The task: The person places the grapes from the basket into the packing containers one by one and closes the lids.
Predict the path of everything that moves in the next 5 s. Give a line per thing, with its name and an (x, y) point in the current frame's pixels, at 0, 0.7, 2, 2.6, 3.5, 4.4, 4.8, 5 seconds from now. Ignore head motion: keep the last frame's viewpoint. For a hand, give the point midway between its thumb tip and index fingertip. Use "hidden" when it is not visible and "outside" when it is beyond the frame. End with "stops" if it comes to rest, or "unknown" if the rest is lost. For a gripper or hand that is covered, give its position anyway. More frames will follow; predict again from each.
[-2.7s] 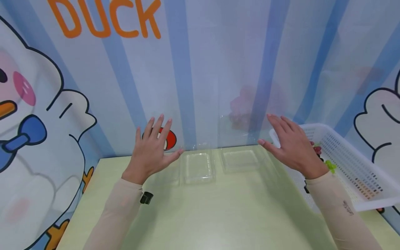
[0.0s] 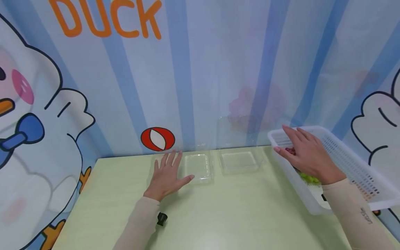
right hand: (273, 138) (278, 138) (282, 138) (285, 139) (290, 140) (297, 148) (302, 151) (303, 153)

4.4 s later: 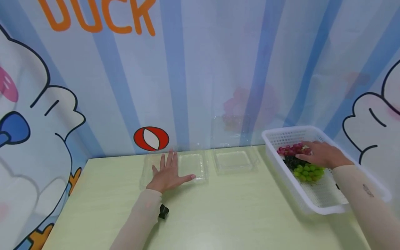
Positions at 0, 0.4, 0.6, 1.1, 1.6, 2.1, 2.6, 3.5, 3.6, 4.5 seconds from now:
right hand: (291, 148) (295, 151) (296, 153) (294, 155) (293, 156) stops

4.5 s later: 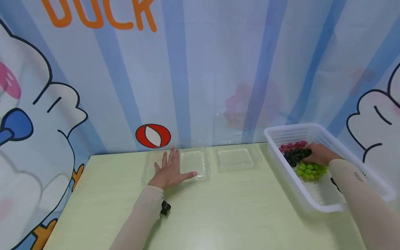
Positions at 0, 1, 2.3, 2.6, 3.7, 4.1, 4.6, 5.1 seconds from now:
bunch of black grapes: (297, 156) (297, 156) (300, 153) (302, 151) (302, 145) (303, 143) (299, 140) (296, 139)

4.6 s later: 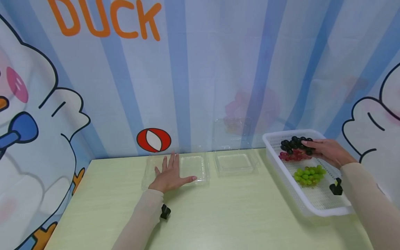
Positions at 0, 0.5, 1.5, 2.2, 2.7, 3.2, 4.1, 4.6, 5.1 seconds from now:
bunch of black grapes: (297, 145) (293, 144) (288, 141) (282, 141) (279, 141) (273, 141) (263, 142) (258, 141) (252, 139)
right hand: (297, 139) (291, 140) (287, 137) (281, 136) (277, 136) (273, 136) (264, 136) (258, 137) (252, 134)

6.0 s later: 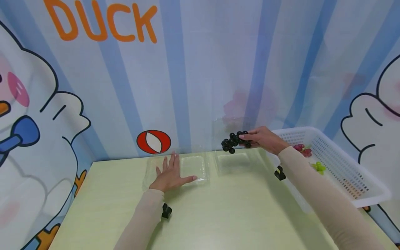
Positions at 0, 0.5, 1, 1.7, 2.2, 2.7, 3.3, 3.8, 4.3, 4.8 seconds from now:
bunch of black grapes: (236, 141) (231, 144) (225, 146) (218, 148) (213, 149) (208, 151) (204, 153) (202, 153) (200, 154) (199, 155)
right hand: (237, 137) (231, 139) (226, 141) (220, 143) (215, 144) (209, 146) (206, 147) (204, 148) (203, 149) (201, 150)

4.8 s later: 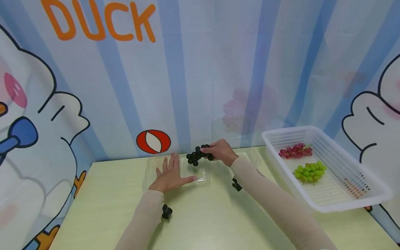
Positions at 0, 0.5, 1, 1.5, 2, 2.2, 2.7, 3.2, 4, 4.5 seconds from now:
bunch of black grapes: (199, 155) (198, 155) (195, 155) (192, 156) (190, 157) (190, 157) (189, 156) (189, 155) (189, 157) (189, 159)

